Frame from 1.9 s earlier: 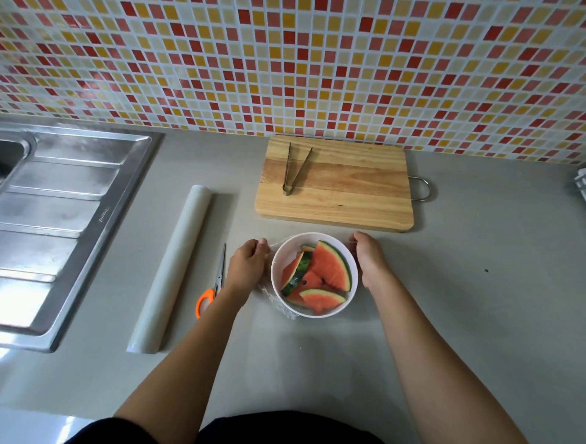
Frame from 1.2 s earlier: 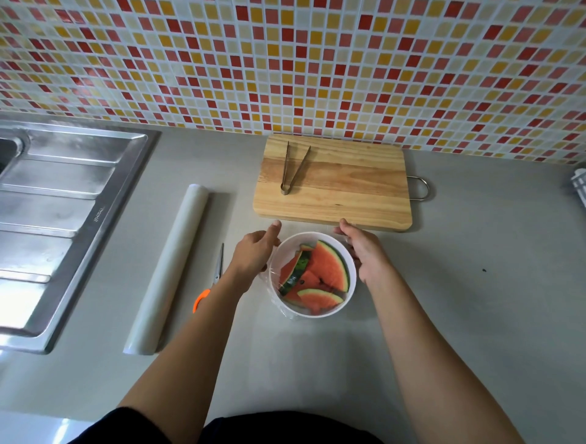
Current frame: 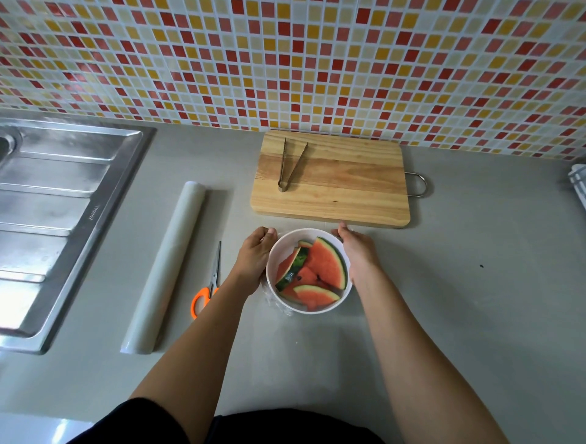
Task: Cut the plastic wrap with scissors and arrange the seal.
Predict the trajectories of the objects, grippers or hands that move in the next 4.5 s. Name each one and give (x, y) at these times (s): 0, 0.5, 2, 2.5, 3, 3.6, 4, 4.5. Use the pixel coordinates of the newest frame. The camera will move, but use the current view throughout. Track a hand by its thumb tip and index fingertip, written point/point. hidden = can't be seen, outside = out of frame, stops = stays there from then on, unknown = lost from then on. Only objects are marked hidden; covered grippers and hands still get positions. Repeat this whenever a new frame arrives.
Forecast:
left hand: (278, 231)/(280, 243) (274, 239)/(278, 235) (275, 212)/(289, 211) (303, 199)/(322, 199) (306, 204)/(321, 209) (307, 202)/(315, 201) (306, 202)/(309, 198) (259, 256)/(261, 237)
right hand: (338, 224)/(328, 235) (342, 234)/(333, 231) (341, 235)/(335, 230) (340, 231)/(333, 234) (355, 232)/(346, 231) (354, 236)/(345, 219) (348, 230)/(348, 227) (361, 231)/(328, 221)

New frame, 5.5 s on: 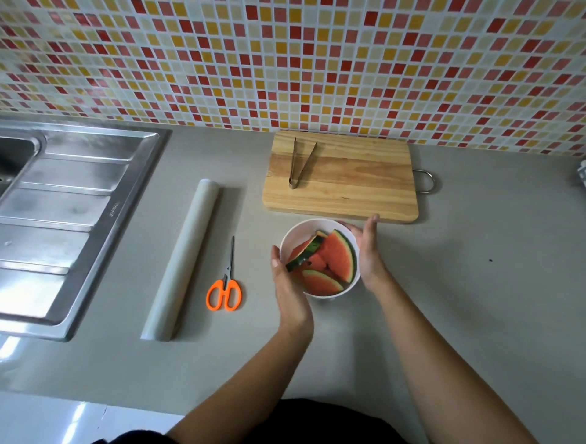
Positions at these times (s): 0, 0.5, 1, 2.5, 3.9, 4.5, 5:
white bowl of watermelon slices: (320, 258) (322, 245) (322, 245) (327, 256) (325, 253) (326, 252) (334, 242)
clear plastic wrap sheet: (320, 258) (322, 245) (322, 245) (327, 256) (325, 253) (326, 252) (334, 242)
left hand: (276, 258)/(280, 243) (260, 233)/(263, 218) (255, 232)/(268, 219) (285, 205)/(316, 213) (268, 238)/(286, 227) (281, 241)/(306, 234) (288, 223)/(309, 215)
right hand: (375, 208)/(330, 222) (399, 216)/(363, 204) (383, 212)/(358, 215) (380, 206)/(341, 209) (388, 215)/(344, 217) (378, 243)/(343, 238) (386, 237)/(348, 229)

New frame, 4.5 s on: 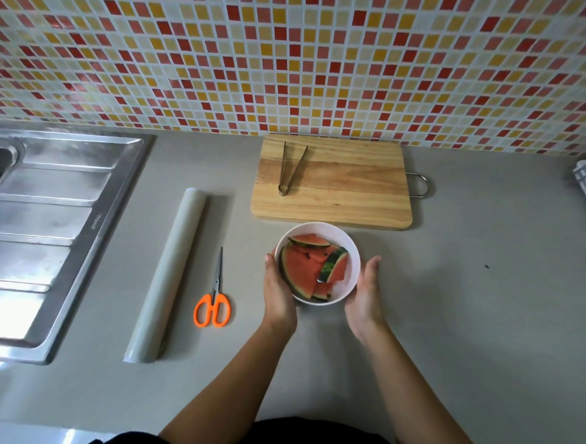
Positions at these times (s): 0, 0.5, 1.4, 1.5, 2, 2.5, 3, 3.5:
white bowl of watermelon slices: (318, 263) (325, 253) (308, 241) (305, 238) (323, 257) (321, 261) (323, 253) (325, 247)
clear plastic wrap sheet: (318, 263) (325, 253) (308, 241) (305, 238) (323, 257) (321, 261) (323, 253) (325, 247)
left hand: (270, 253)/(296, 245) (276, 235)/(299, 225) (258, 231)/(283, 226) (257, 229)/(280, 226) (270, 241)/(301, 242) (261, 247)/(279, 247) (283, 252)/(296, 248) (280, 246)/(282, 238)
right hand: (371, 254)/(335, 247) (378, 247)/(340, 238) (388, 244)/(321, 242) (391, 243)/(336, 241) (373, 254)/(350, 262) (335, 287)/(345, 248) (324, 294)/(343, 258) (327, 290)/(348, 247)

